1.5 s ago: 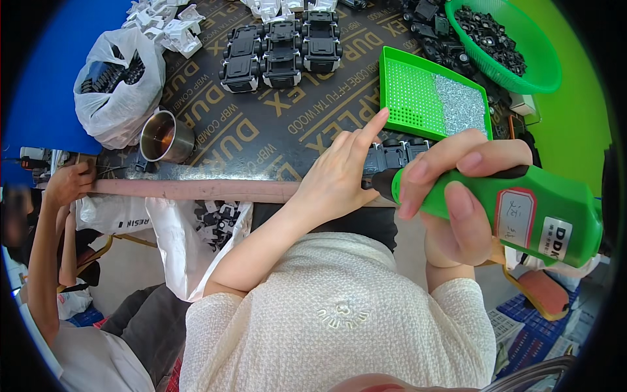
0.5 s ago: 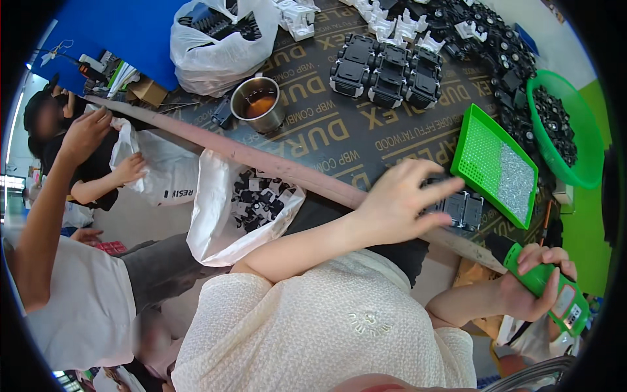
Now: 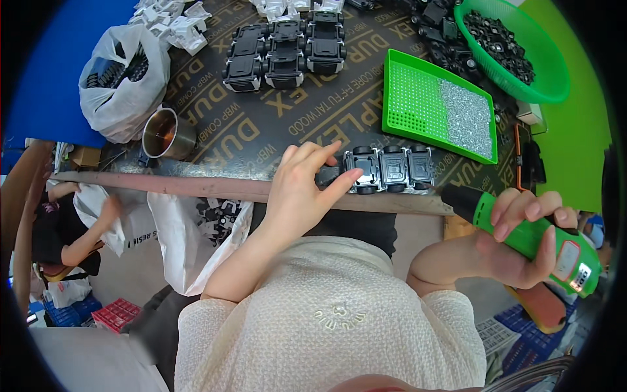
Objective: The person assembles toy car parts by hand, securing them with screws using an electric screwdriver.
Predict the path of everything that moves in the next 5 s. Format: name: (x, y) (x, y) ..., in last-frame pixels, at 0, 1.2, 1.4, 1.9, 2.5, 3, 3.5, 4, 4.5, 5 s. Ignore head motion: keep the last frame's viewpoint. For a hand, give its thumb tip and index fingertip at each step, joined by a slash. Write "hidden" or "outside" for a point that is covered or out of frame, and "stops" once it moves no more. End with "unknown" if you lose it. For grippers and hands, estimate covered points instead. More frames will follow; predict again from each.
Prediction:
green electric screwdriver: (529, 238) (495, 194) (499, 191) (504, 186) (498, 187) (487, 187) stops
left hand: (355, 174)/(338, 147) (353, 177)/(333, 168) (351, 180)/(333, 171) (354, 185)/(331, 167) (348, 188)/(335, 165) (342, 173)/(357, 179) (339, 180)/(352, 185) (338, 182)/(350, 187) (341, 152)/(342, 141) (335, 166)/(335, 178)
right hand: (551, 241)/(566, 206) (503, 190)/(513, 158) (502, 191)/(512, 156) (497, 184)/(504, 141) (501, 180)/(506, 137) (512, 189)/(514, 140) (510, 182)/(512, 135) (509, 180)/(511, 132) (510, 180)/(511, 132) (504, 177)/(509, 130)

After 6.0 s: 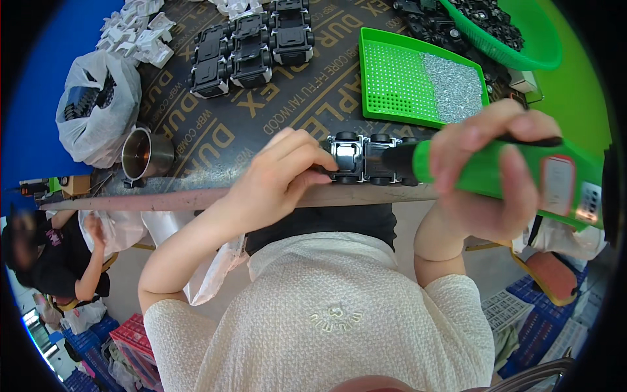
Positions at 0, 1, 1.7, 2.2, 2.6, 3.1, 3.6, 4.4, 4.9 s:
green electric screwdriver: (500, 172) (483, 54) (489, 132) (471, 106) (473, 42) (496, 61) (483, 140) (518, 99) (470, 41)
black and white toy car: (335, 159) (340, 162) (347, 163) stops
left hand: (321, 175)/(326, 163) (336, 192)/(359, 161) (349, 194)/(363, 163) stops
right hand: (522, 159)/(530, 113) (463, 32)/(450, 24) (480, 116)/(471, 63) (406, 101)/(410, 65) (460, 25)/(448, 10) (495, 41)/(478, 12) (479, 120)/(466, 62) (519, 73)/(493, 28) (447, 21)/(438, 11)

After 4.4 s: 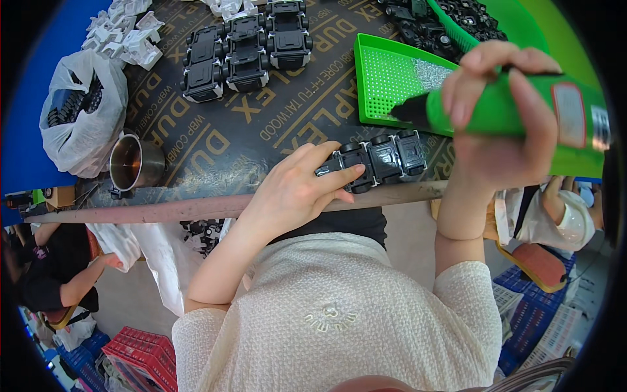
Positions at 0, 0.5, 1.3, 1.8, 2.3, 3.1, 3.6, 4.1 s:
green electric screwdriver: (509, 110) (462, 52) (487, 175) (520, 144) (458, 50) (499, 183) (486, 179) (485, 157)
right hand: (512, 87)/(492, 47) (441, 33)/(433, 23) (459, 161)/(466, 126) (529, 132)/(522, 89) (436, 30)/(426, 21) (522, 179)/(523, 124) (413, 172)/(436, 133) (405, 166)/(414, 126)

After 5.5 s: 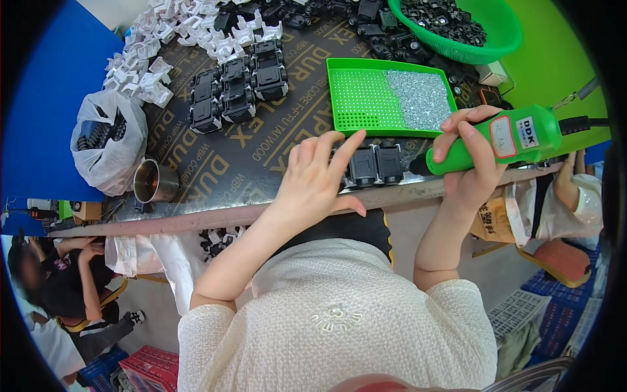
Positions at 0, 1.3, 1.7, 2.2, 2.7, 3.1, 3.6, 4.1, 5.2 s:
green electric screwdriver: (490, 142) (507, 159) (513, 165) (512, 167) (514, 171) (521, 179) (524, 189) (526, 190) (532, 195)
black and white toy car: (333, 169) (210, 239) hidden hidden hidden hidden hidden hidden hidden
stainless steel mug: (155, 181) (155, 181) (155, 181) (155, 181) (164, 182) (285, 163) (443, 199) (454, 221) (515, 251)
left hand: (361, 208)/(359, 135) (217, 241)/(206, 234) (158, 217)/(139, 199) (135, 200)/(128, 189) (140, 199)/(147, 208) (216, 187)/(228, 193) (322, 339)/(318, 279) (279, 389)/(274, 327) outside/(293, 343)
right hand: (467, 125)/(471, 112) (500, 143)/(505, 123) (507, 148)/(511, 130) (506, 148)/(511, 133) (509, 153)/(515, 136) (517, 162)/(523, 145) (520, 170)/(528, 156) (521, 171)/(529, 157) (527, 176)/(535, 164)

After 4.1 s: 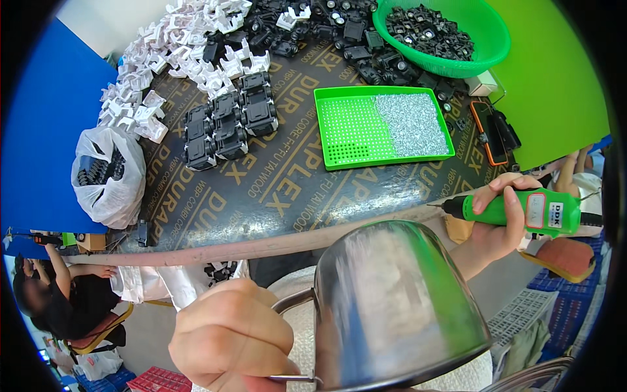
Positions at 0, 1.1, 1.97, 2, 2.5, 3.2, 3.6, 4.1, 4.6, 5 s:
green electric screwdriver: (516, 210) (523, 214) (545, 241) (545, 239) (547, 234) (543, 215) (534, 183) (434, 94) (425, 88) (433, 91)
stainless steel mug: (397, 306) (446, 324) (480, 158) (479, 154) (471, 152) stops
black and white toy car: (259, 104) (259, 104) (259, 104) (259, 104) (258, 103) (258, 103) (278, 134) (323, 203) (327, 202) (336, 202)
left hand: outside/(271, 361) outside/(286, 374) (474, 165)/(470, 176) (474, 163)/(470, 174) (469, 186)/(465, 162) (279, 91)/(259, 87) (290, 156)/(288, 131) (323, 225)/(332, 202) (332, 225)/(338, 202) (339, 225)/(346, 202)
right hand: (511, 192)/(520, 176) (517, 195)/(525, 182) (544, 217)/(554, 209) (544, 217)/(553, 209) (545, 213)/(554, 204) (546, 199)/(554, 184) (534, 161)/(539, 143) (405, 81)/(404, 76) (392, 80)/(395, 75) (410, 79)/(405, 71)

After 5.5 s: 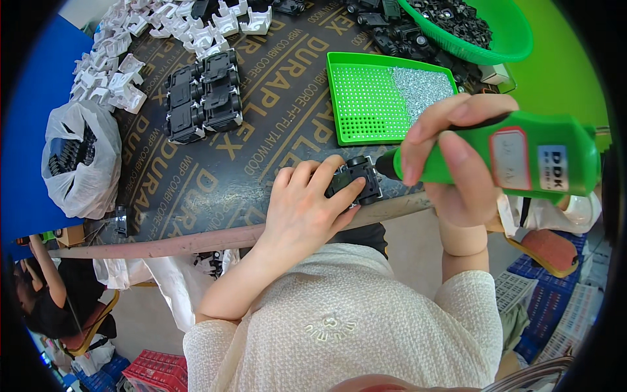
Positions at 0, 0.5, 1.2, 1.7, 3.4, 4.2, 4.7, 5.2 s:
green electric screwdriver: (495, 157) (513, 151) (470, 77) (488, 164) (474, 80) (472, 79) (502, 211) (489, 190)
right hand: (456, 138)/(462, 108) (484, 117)/(490, 91) (444, 59)/(438, 57) (476, 153)/(477, 105) (449, 61)/(440, 66) (446, 61)/(442, 50) (498, 206)/(512, 161) (431, 176)/(448, 148)

